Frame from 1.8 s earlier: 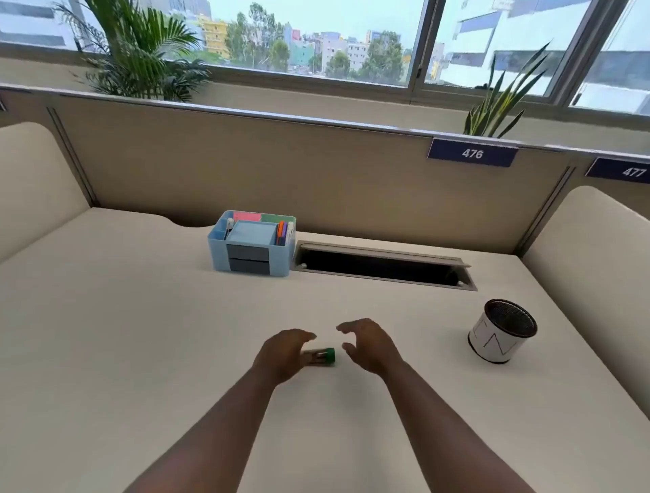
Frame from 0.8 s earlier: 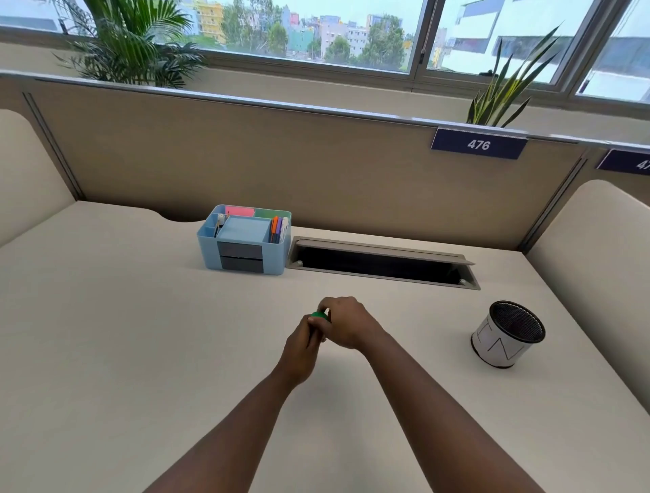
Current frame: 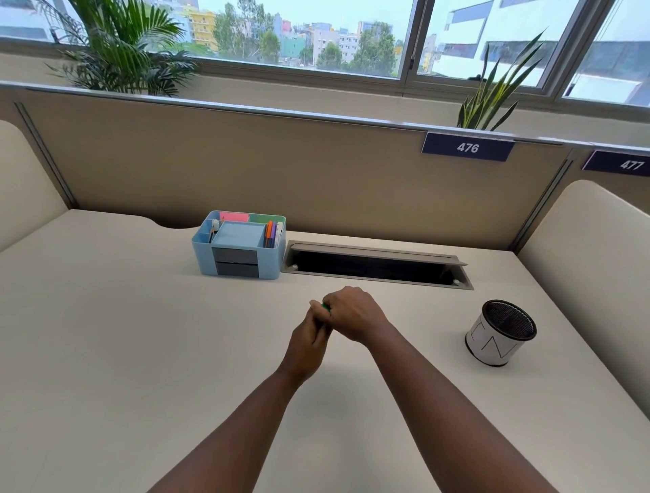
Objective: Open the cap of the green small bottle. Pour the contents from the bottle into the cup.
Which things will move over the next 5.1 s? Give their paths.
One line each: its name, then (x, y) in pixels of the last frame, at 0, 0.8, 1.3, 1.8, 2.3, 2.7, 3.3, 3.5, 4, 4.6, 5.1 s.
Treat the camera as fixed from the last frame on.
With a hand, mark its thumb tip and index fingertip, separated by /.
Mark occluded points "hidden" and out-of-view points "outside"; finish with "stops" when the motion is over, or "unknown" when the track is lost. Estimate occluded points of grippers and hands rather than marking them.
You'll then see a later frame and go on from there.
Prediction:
small clear bottle: hidden (314, 318) (320, 316) (308, 321) (310, 327) (354, 326) (463, 314) (514, 317) (540, 327) (532, 324) (535, 319)
green bottle cap: (326, 306) (323, 297) (332, 301) (354, 355) (353, 365) stops
left hand: (328, 317)/(334, 307) (322, 320)/(322, 320) (328, 320)/(327, 314) (318, 326)/(315, 317) (322, 333)/(320, 324) (360, 319)/(353, 309) (445, 335)/(427, 307) (461, 344)/(457, 308) (486, 366)/(506, 326) (466, 365)/(504, 326) (466, 363)/(503, 325)
right hand: (311, 297)/(334, 317) (321, 295)/(321, 292) (332, 307)/(325, 294) (349, 366)/(346, 351) (348, 383)/(349, 363) (368, 336)/(356, 330) (468, 328)/(466, 320) (515, 330)/(516, 324) (544, 335)/(551, 330) (541, 332)/(543, 313) (538, 324)/(537, 306)

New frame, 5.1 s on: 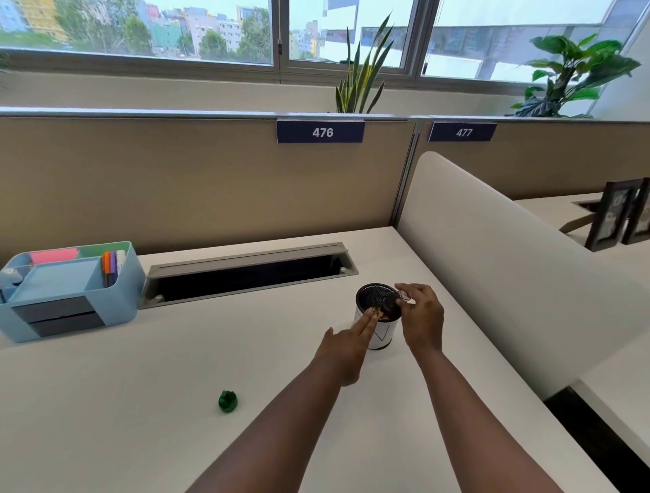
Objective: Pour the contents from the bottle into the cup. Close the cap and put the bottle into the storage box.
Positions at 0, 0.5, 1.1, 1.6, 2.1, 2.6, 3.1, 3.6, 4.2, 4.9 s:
small clear bottle: (397, 299) (391, 294) (343, 284) (226, 311) (164, 338) (176, 333) (170, 331) (157, 343) (171, 344) (131, 346)
green bottle cap: (227, 401) (227, 401) (227, 401) (227, 401) (221, 395) (221, 309) (182, 317) (175, 327) (186, 324) (151, 324)
left hand: (344, 361)/(374, 311) (348, 364)/(374, 314) (351, 296)/(344, 284) (229, 307)/(226, 300) (173, 330)/(171, 324) (182, 338)/(188, 329) (177, 334)/(187, 334) (167, 332)/(175, 349) (177, 329)/(185, 351) (61, 358)/(39, 335)
right hand: (402, 301)/(400, 284) (403, 293)/(406, 281) (359, 296)/(355, 297) (257, 366)/(254, 350) (223, 393)/(215, 389) (212, 309)/(217, 303) (179, 321)/(178, 306) (182, 331)/(177, 312) (188, 332)/(188, 316) (156, 327)/(157, 311)

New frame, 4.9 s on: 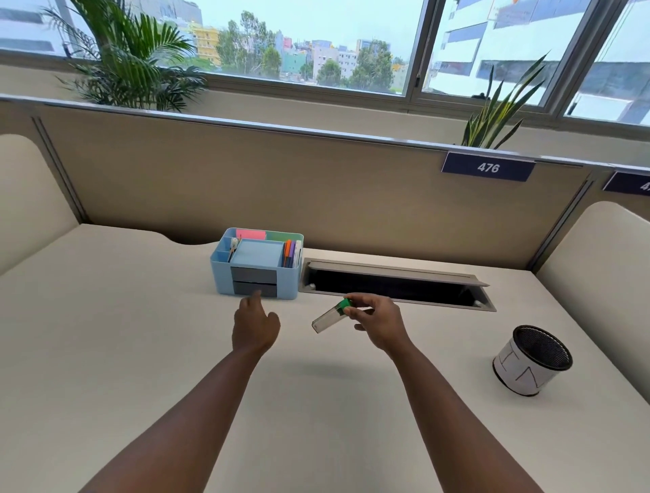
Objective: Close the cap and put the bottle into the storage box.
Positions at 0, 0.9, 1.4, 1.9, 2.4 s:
small clear bottle: (328, 319) (249, 242) (222, 249) (220, 259) (221, 259)
green bottle cap: (343, 306) (261, 234) (227, 240) (220, 255) (219, 254)
left hand: (271, 314)/(256, 292) (205, 281)/(212, 251) (206, 293)/(212, 255) stops
right hand: (347, 310)/(345, 296) (262, 241)/(262, 228) (233, 244)/(225, 234) (232, 265)/(217, 248) (235, 264)/(221, 237)

